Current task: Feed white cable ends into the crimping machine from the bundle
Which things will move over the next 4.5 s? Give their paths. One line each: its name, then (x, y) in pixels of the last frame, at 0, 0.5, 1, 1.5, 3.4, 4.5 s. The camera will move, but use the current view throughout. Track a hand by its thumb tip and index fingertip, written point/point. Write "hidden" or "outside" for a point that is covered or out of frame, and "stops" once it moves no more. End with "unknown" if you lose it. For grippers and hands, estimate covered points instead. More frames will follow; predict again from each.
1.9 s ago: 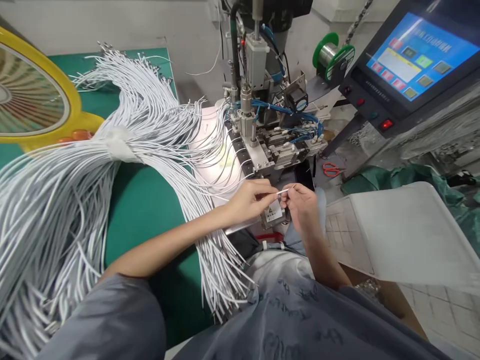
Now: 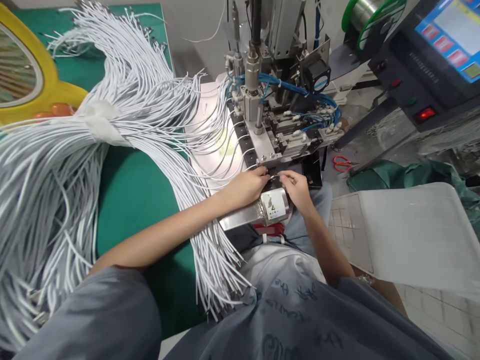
white cable: (271, 177) (269, 177) (269, 175) (269, 175) (257, 179) (226, 193)
left hand: (265, 181)/(265, 183) (259, 183)/(268, 178) (259, 184)/(268, 178) (261, 183)/(266, 180) (248, 185)/(249, 188) (211, 125)/(209, 105)
right hand: (280, 176)/(276, 176) (274, 176)/(274, 179) (274, 176)/(275, 180) (274, 173)/(274, 177) (290, 172)/(289, 183) (265, 194)/(266, 202)

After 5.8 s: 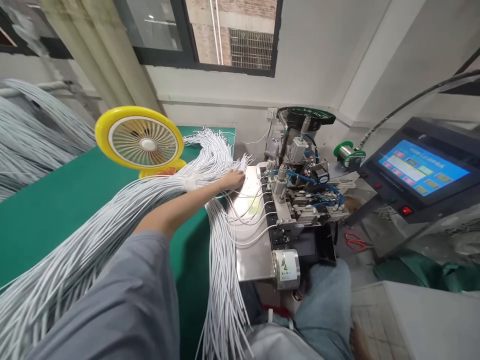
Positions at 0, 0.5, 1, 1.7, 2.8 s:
left hand: (245, 182)/(245, 177) (251, 197)/(251, 191) (250, 195)/(243, 199) (234, 281)/(234, 282) (240, 312)/(251, 305)

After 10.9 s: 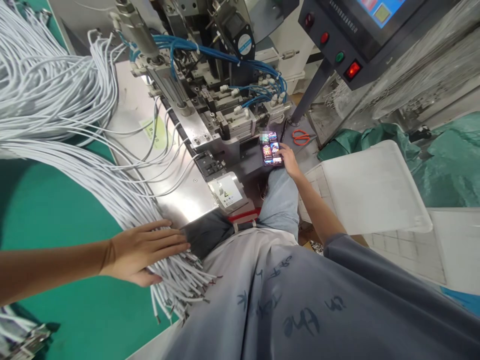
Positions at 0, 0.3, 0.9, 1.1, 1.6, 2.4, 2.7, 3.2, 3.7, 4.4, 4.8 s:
right hand: (282, 150)/(273, 153) (282, 149)/(274, 153) (282, 151)/(277, 145) (282, 153)/(277, 145) (283, 155)/(276, 146) (281, 154)/(274, 151) (282, 153)/(274, 153) (281, 153)/(272, 151) (281, 156)/(273, 148) (281, 155)/(274, 147) (273, 152)/(269, 142)

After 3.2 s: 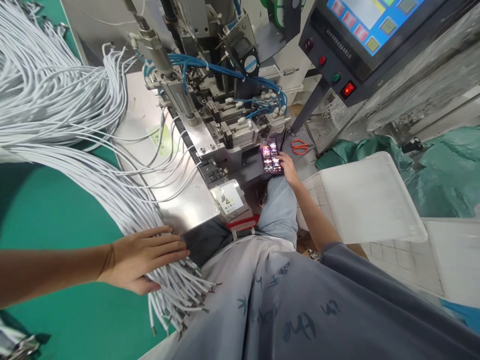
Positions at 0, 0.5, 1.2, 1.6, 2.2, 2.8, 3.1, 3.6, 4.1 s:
right hand: (281, 163)/(273, 160) (281, 165)/(273, 158) (281, 164)/(274, 157) (274, 162)/(270, 151) (269, 162)/(268, 152) (268, 163)/(268, 151) (268, 163)/(268, 150) (276, 162)/(275, 147) (280, 165)/(280, 148)

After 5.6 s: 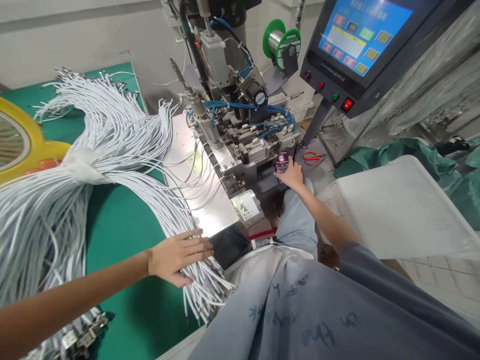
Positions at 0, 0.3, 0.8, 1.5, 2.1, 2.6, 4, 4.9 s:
white cable: hidden hidden hidden (233, 217) (197, 246) (200, 235) (247, 206) (234, 187)
left hand: (194, 280)/(215, 257) (193, 272)/(211, 246) (207, 230)/(204, 244) (232, 221)/(228, 222) (203, 282)/(210, 275) (192, 262)/(204, 241) (245, 207)/(240, 209) (229, 191)/(240, 190)
right hand: (276, 174)/(289, 156) (277, 172)/(290, 156) (303, 219)/(303, 210) (283, 211)/(280, 207) (186, 225)/(185, 223) (200, 223)/(192, 212) (246, 215)/(248, 222) (236, 186)/(234, 189)

